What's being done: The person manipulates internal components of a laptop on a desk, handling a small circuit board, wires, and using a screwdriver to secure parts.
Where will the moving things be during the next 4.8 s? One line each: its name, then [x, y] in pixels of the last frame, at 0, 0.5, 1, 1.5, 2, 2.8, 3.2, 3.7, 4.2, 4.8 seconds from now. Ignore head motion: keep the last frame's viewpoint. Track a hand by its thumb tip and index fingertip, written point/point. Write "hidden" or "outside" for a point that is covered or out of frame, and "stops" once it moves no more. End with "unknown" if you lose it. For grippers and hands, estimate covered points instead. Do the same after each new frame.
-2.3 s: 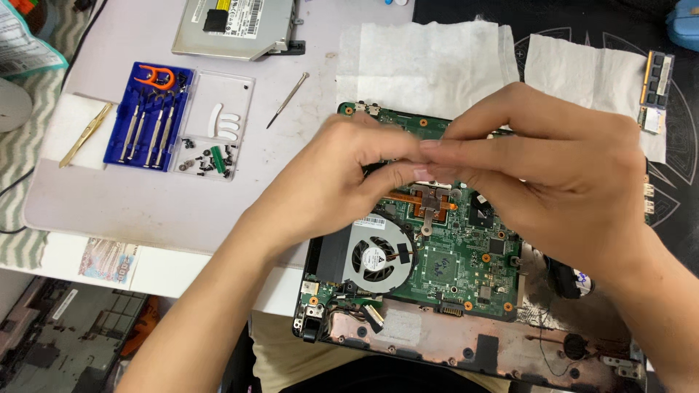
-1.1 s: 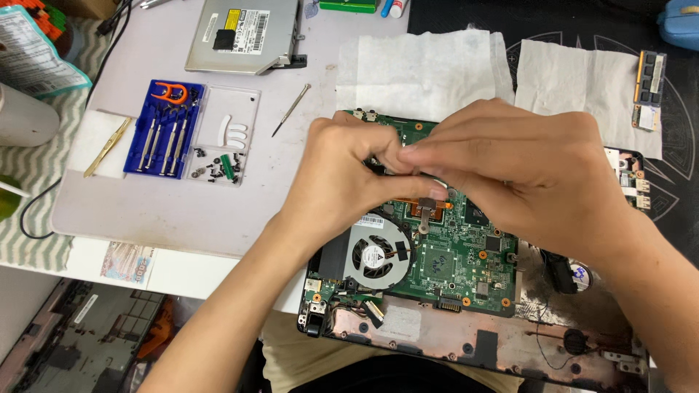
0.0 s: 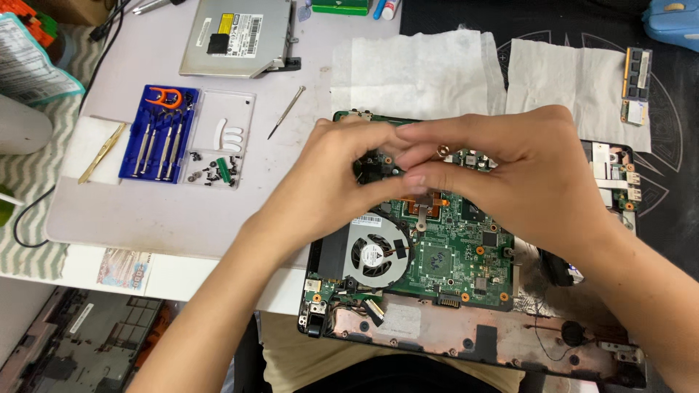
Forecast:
silver precision screwdriver: [435, 159] hidden hidden hidden hidden hidden hidden hidden hidden [554, 169]
left hand: [423, 189]/[421, 160] [400, 183]/[410, 178] [399, 200]/[409, 195] [383, 217]/[405, 209] [447, 226]/[450, 235] [463, 231]/[452, 219] [466, 249]/[474, 200] [453, 237]/[463, 225] [470, 277]/[467, 174] [428, 246]/[451, 143]
right hand: [411, 172]/[405, 133] [450, 203]/[443, 184] [441, 212]/[432, 191] [439, 223]/[425, 192] [441, 207]/[416, 177] [468, 212]/[427, 162] [463, 217]/[427, 166] [468, 216]/[412, 181] [445, 232]/[424, 192] [568, 154]/[539, 154]

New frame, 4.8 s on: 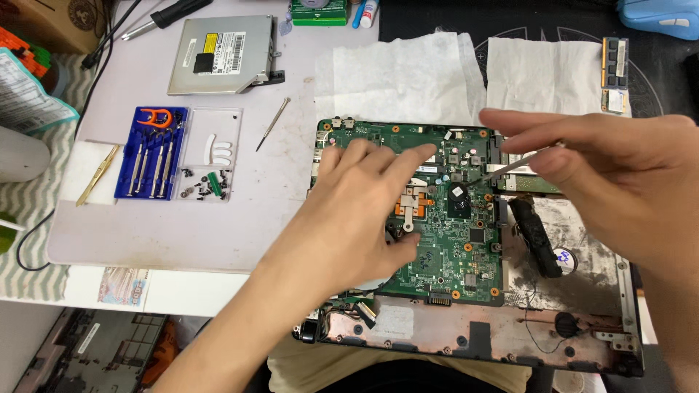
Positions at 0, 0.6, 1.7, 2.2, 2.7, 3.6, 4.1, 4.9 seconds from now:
silver precision screwdriver: [520, 163] [495, 165] [435, 176] hidden hidden [451, 144] [402, 161] [389, 176]
left hand: [412, 246]/[426, 144] [413, 228]/[425, 141] [396, 218]/[403, 169] [380, 197]/[379, 196] [381, 189]/[375, 197] [384, 197]/[369, 195] [372, 180]/[370, 182] [371, 196]/[380, 189]
right hand: [530, 147]/[506, 148] [487, 172]/[471, 166] [436, 195]/[457, 204] [429, 203]/[449, 197] [443, 199]/[450, 196] [432, 151]/[427, 155] [391, 167]/[392, 167] [400, 174]/[378, 158]

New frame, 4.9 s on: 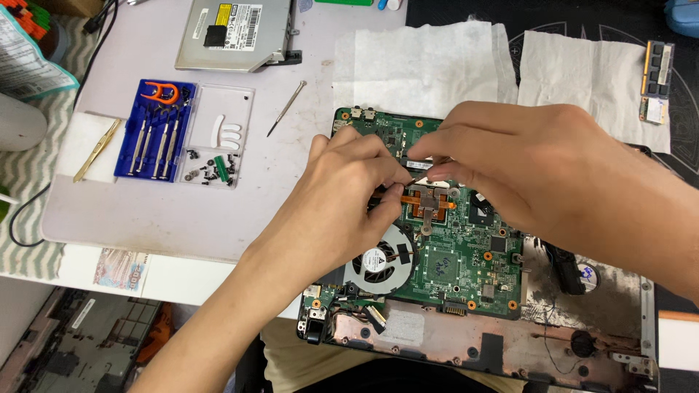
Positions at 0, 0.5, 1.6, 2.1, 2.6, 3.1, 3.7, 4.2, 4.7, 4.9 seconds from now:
silver precision screwdriver: [426, 175] hidden hidden hidden [480, 184] [496, 204] [514, 228] [485, 204] [490, 203] [479, 205]
left hand: [398, 193]/[407, 186] [411, 189]/[380, 187] [365, 166]/[379, 190] [422, 183]/[422, 159] [406, 188]/[436, 196] [417, 258]/[444, 194] [405, 212]/[411, 199] [357, 213]/[378, 197] [302, 212]/[286, 191] [296, 207]/[297, 194]
right hand: [440, 174]/[415, 154] [404, 200]/[410, 174] [410, 189]/[455, 180] [475, 161]/[453, 159] [491, 180]/[467, 177] [511, 187]/[483, 192] [517, 236]/[489, 204] [463, 220]/[453, 198] [471, 215]/[461, 191] [459, 222]/[449, 198]

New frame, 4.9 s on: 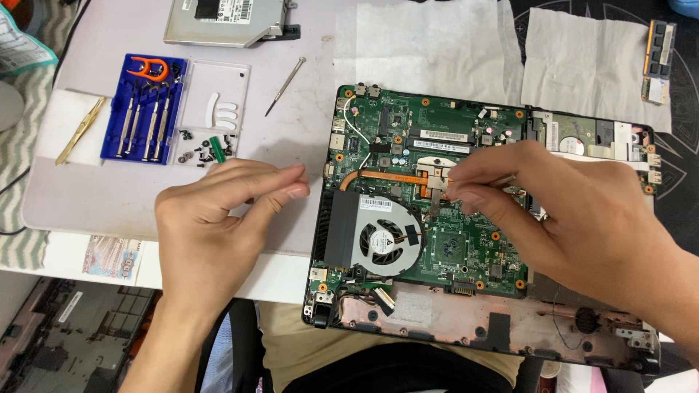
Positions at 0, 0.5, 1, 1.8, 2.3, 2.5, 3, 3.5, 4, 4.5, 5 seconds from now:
silver precision screwdriver: [491, 182] [523, 191] [573, 197] [528, 191] [522, 182] [520, 183] [517, 189] [517, 187] [514, 189] [522, 188] [510, 181]
left hand: [301, 187]/[302, 172] [326, 209]/[316, 176] [355, 201]/[343, 186] [337, 159]/[315, 137] [321, 170]/[297, 143] [351, 201]/[319, 185] [471, 213]/[461, 141] [459, 202]/[479, 143] [442, 203]/[480, 142] [447, 206]/[481, 141] [466, 198]/[467, 156]
right hand: [470, 200]/[460, 176] [507, 204]/[500, 184] [557, 200]/[546, 184] [529, 200]/[520, 183] [521, 189]/[511, 178] [517, 189]/[506, 179] [512, 195]/[503, 186] [512, 190]/[506, 187] [509, 191]/[507, 188] [516, 188]/[514, 189] [513, 182]/[509, 179]

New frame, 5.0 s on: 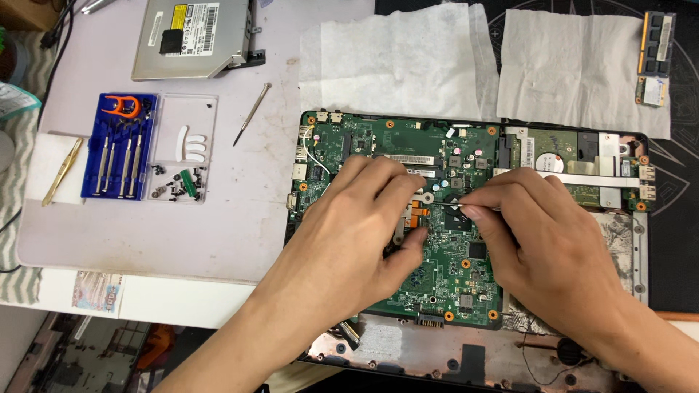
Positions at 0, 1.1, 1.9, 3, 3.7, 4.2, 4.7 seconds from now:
silver precision screwdriver: [472, 206] [484, 188] [642, 180] [684, 278] outside [422, 378] [406, 341]
left hand: [417, 230]/[418, 185] [297, 210]/[291, 198] [247, 202]/[243, 182] [230, 191]/[228, 182] [234, 204]/[214, 197] [277, 291]/[344, 246] [334, 344]/[377, 282]
right hand: [474, 208]/[471, 204] [491, 191]/[476, 176] [626, 192]/[636, 170] [658, 279]/[668, 259] outside/[428, 387] [404, 331]/[403, 309] [401, 305]/[397, 304]

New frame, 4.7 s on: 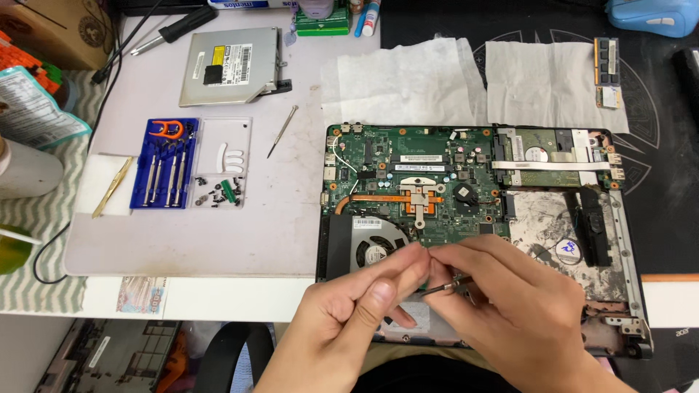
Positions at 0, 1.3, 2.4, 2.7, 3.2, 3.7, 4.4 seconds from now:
silver precision screwdriver: [448, 287] [479, 179] [552, 139] [561, 127] [582, 91] [610, 91] [589, 93]
black and white antenna wires: [349, 167] [349, 167] [325, 212] [313, 225] [307, 228] [294, 227] [294, 228]
left hand: [394, 285]/[417, 245] [242, 227]/[258, 238] [346, 202]/[325, 172] [331, 206]/[308, 180] [321, 212]/[310, 186] [305, 220]/[301, 197] [301, 225]/[303, 213]
right hand: [440, 260]/[437, 258] [495, 184]/[471, 171] [539, 152]/[529, 137] [564, 131]/[540, 120] [593, 79]/[573, 86] [608, 75]/[587, 98] [579, 89]/[570, 98]

